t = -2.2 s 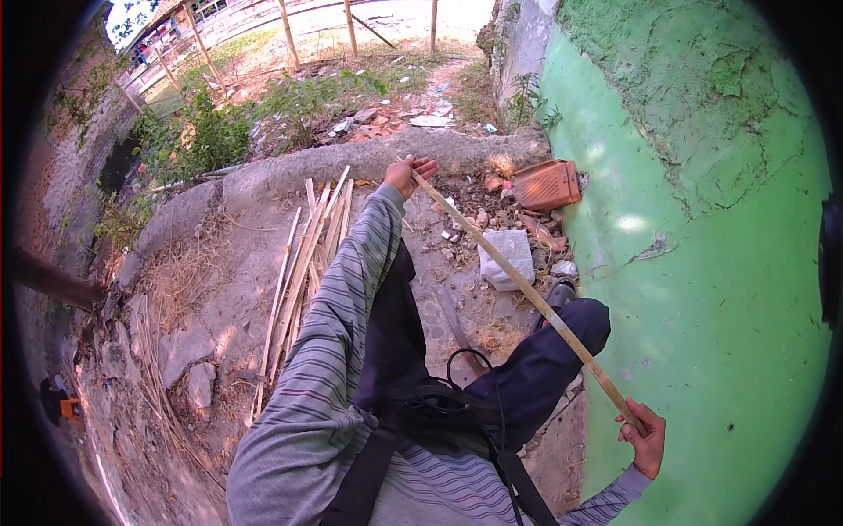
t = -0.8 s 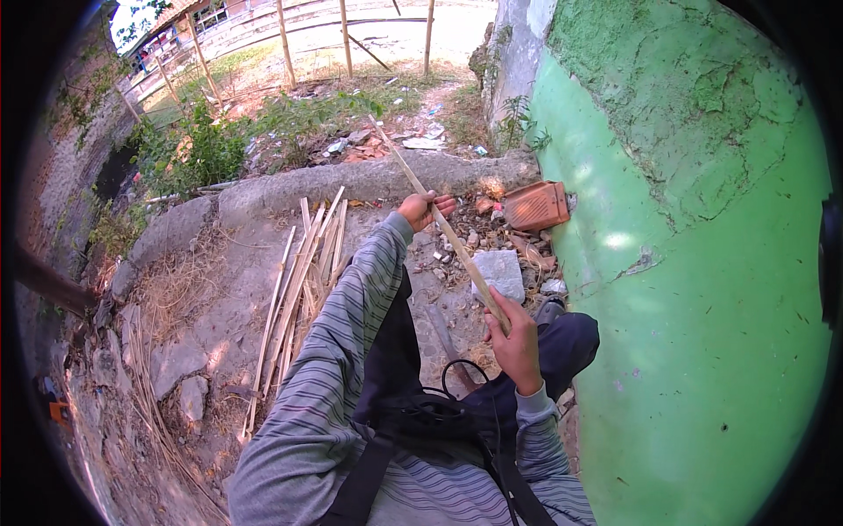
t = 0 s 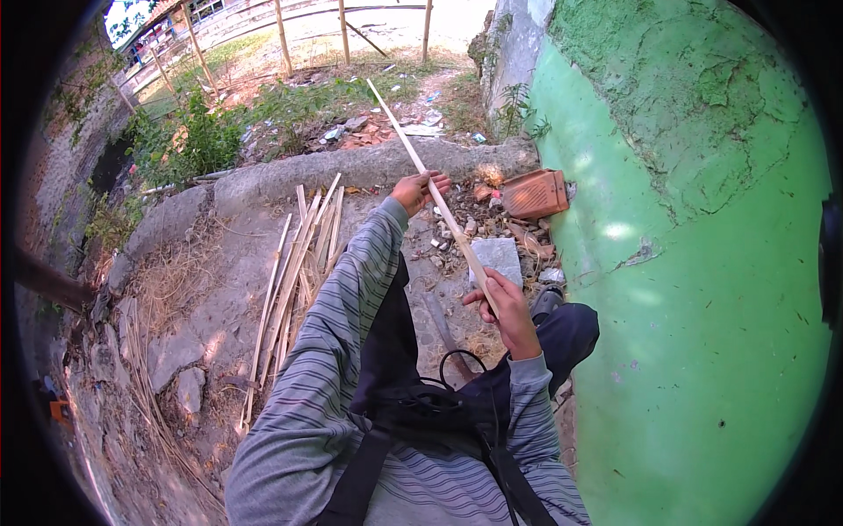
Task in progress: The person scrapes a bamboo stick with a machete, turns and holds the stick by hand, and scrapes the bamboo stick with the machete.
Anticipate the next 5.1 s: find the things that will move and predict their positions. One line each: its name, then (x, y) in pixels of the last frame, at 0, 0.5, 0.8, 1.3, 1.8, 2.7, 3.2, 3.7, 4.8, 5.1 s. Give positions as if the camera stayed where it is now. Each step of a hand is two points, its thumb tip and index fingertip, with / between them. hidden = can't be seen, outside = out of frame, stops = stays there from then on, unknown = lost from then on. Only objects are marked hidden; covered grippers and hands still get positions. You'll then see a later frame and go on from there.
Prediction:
long bamboo stick: (440, 203) (449, 188) (454, 208) (432, 241) (447, 231) (457, 217) (447, 215) (432, 203) (434, 251) (435, 251)
machete with wooden handle: (444, 333) (444, 333) (444, 333) (445, 346) (451, 347) (449, 342) (438, 330) (459, 314) (388, 274) (392, 266)
left hand: (427, 170)/(439, 173) (464, 213)/(471, 220) (460, 246)/(467, 252) (430, 313)/(436, 316) (436, 289)/(444, 295) (434, 279)/(436, 285) (415, 287)/(413, 295) (374, 281)/(370, 285) (381, 312)/(374, 303) (378, 310)/(373, 301)
right hand: (491, 277)/(476, 269) (470, 242)/(457, 236) (468, 256)/(453, 261) (466, 367)/(468, 373) (464, 385)/(475, 376) (462, 377)/(466, 375) (435, 364)/(443, 366) (453, 324)/(452, 334) (430, 331)/(439, 317) (428, 323)/(437, 313)

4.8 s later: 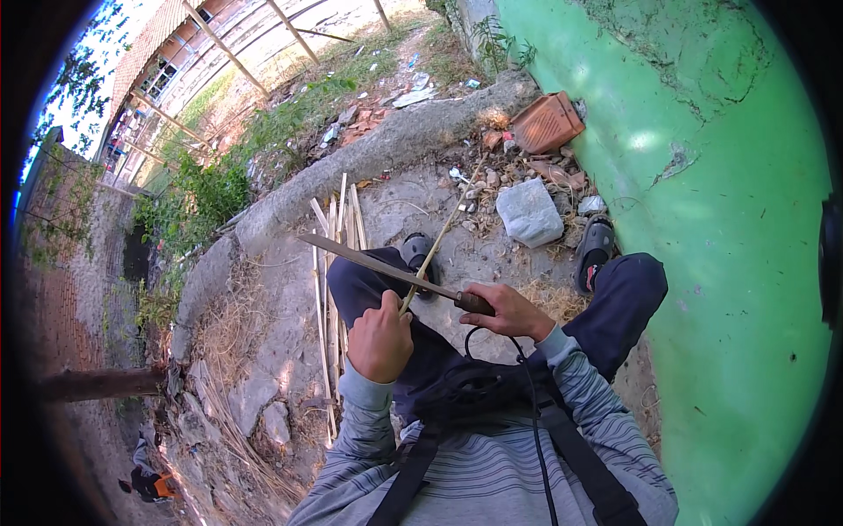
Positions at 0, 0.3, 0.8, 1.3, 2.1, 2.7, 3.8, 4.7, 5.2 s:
long bamboo stick: (440, 237) (441, 236) (438, 240) (436, 242) (442, 265) (447, 248) (484, 174) (495, 173) (496, 172)
machete with wooden handle: (402, 275) (404, 265) (401, 256) (394, 261) (427, 257) (415, 254) (422, 209) (490, 117) (488, 104)
left hand: (404, 318)/(395, 311) (401, 316)/(393, 310) (398, 321)/(390, 312) (394, 327)/(387, 317) (412, 355)/(403, 344) (431, 336)/(438, 343) (419, 344)/(417, 343) (407, 365)/(406, 362) (408, 377)/(410, 373)
right hand: (462, 321)/(470, 301) (460, 311)/(468, 296) (450, 301)/(462, 290) (449, 299)/(460, 288) (462, 294)/(477, 286) (470, 292)/(488, 284) (493, 253)/(497, 239) (539, 194)/(547, 187) (543, 180)/(551, 174)

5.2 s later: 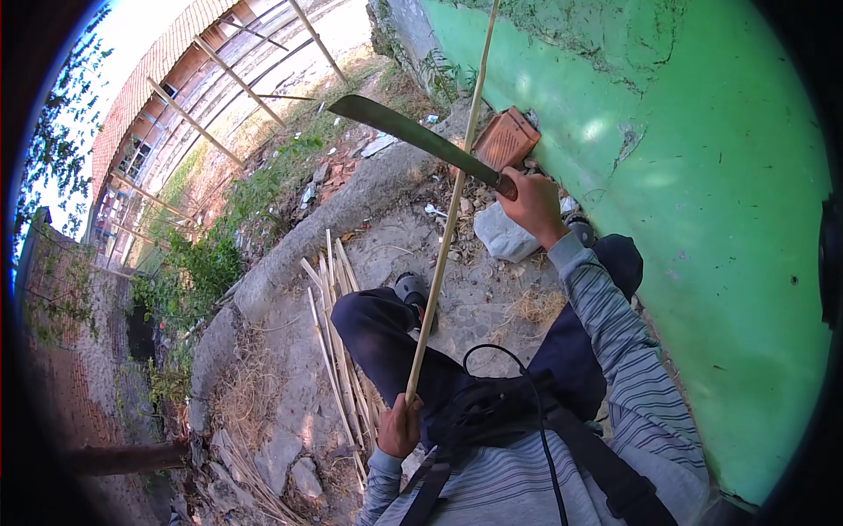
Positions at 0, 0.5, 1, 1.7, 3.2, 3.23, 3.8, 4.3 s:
long bamboo stick: (456, 200) (432, 190) (446, 185) (439, 185) (452, 188) (446, 191) (453, 188) (429, 218)
machete with wooden handle: (429, 142) (379, 314) (382, 269) (379, 246) (409, 189) (400, 214) (403, 188) (362, 237)
left hand: (416, 404)/(417, 400) (426, 369)/(432, 373) (428, 377)/(433, 378) (415, 393)/(417, 388) (415, 401)/(411, 395) (415, 396)/(412, 391) (433, 360)/(446, 362) (428, 313)/(444, 325)
right hand: (498, 196)/(504, 189) (467, 303)/(468, 294) (477, 269)/(479, 261) (475, 243)/(473, 234) (493, 214)/(494, 203) (487, 231)/(488, 221) (437, 283)/(446, 280) (432, 299)/(444, 290)

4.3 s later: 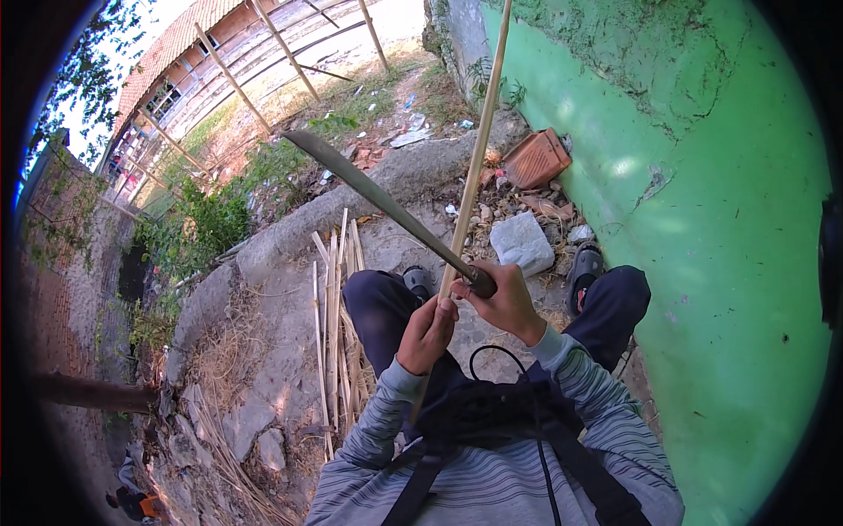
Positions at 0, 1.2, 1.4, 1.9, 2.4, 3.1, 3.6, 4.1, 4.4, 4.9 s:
long bamboo stick: (466, 210) (507, 185) (511, 182) (500, 185) (506, 200) (509, 232) (531, 197) (493, 221) (512, 235) (509, 236)
machete with wooden handle: (399, 214) (458, 170) (447, 198) (453, 186) (500, 130) (558, 114) (563, 132) (466, 182) (455, 205) (533, 159)
left hand: (447, 301)/(458, 317) (426, 348)/(427, 369) (425, 348)/(426, 369) (419, 355)/(420, 370) (411, 374)/(410, 391) (409, 387)/(409, 402) (431, 350)/(434, 367) (468, 285)/(477, 306) (481, 296)/(492, 313) (473, 312)/(486, 330)
right hand: (455, 287)/(467, 281) (544, 228)/(545, 219) (539, 241)/(540, 231) (542, 233)/(540, 222) (556, 211)/(560, 202) (557, 182)/(556, 186) (519, 217)/(517, 222) (508, 266)/(518, 263) (500, 279)/(508, 272) (508, 238)/(506, 237)

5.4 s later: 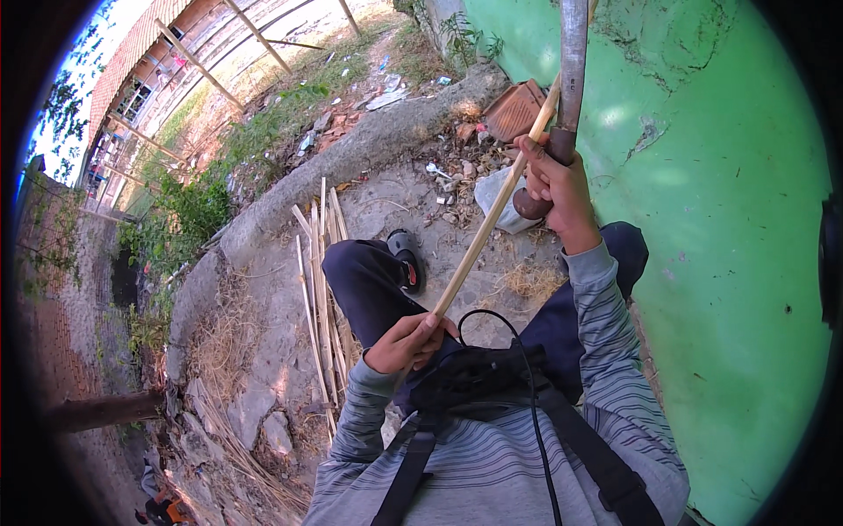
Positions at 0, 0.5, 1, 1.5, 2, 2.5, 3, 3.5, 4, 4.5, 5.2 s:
long bamboo stick: (508, 187) (507, 183) (491, 176) (491, 177) (493, 182) (486, 178) (481, 194) (476, 200) (491, 201) (498, 183) (498, 185)
machete with wooden handle: (570, 92) (427, 187) (428, 206) (438, 194) (450, 179) (443, 163) (452, 151) (464, 147) (515, 98) (414, 242) (441, 187)
left hand: (432, 313)/(454, 333) (452, 303)/(448, 312) (450, 292)/(448, 291) (451, 295)/(450, 298) (447, 308)/(441, 306) (435, 316)/(433, 321) (428, 330)/(425, 338) (422, 345)/(417, 352) (423, 333)/(422, 342) (451, 285)/(451, 299) (441, 308)/(443, 328)
right hand: (525, 141)/(517, 144) (513, 247)/(507, 230) (511, 261)/(505, 245) (521, 252)/(516, 238) (534, 235)/(532, 221) (528, 221)/(524, 211) (536, 205)/(535, 197) (537, 202)/(535, 195) (569, 167)/(569, 160) (508, 272)/(504, 261) (525, 239)/(523, 229)

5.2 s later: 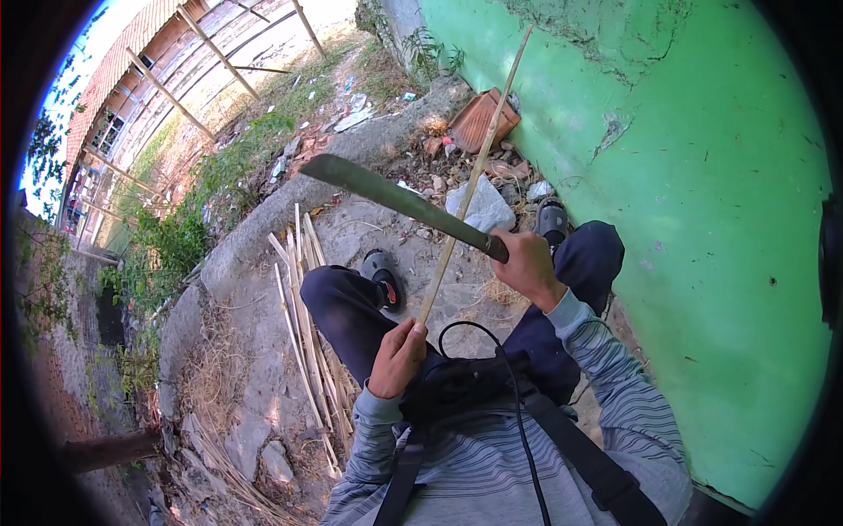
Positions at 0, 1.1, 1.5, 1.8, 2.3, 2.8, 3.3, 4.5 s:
long bamboo stick: (466, 197) (463, 217) (469, 223) (466, 209) (477, 174) (478, 189) (472, 205) (461, 214)
machete with wooden handle: (411, 204) (435, 158) (442, 144) (437, 138) (435, 135) (419, 182) (447, 157) (459, 124)
left hand: (420, 324)/(425, 343) (405, 357)/(405, 377) (399, 356)/(398, 372) (395, 350)/(396, 365) (444, 275)/(441, 271) (446, 286)/(441, 291) (433, 298)/(427, 303) (416, 324)/(409, 328)
right hand: (499, 248)/(496, 238) (517, 210)/(514, 202) (493, 209)/(490, 204) (457, 228)/(460, 223) (455, 226)/(463, 233) (495, 237)/(504, 230) (509, 222)/(515, 219) (513, 188)/(521, 187)

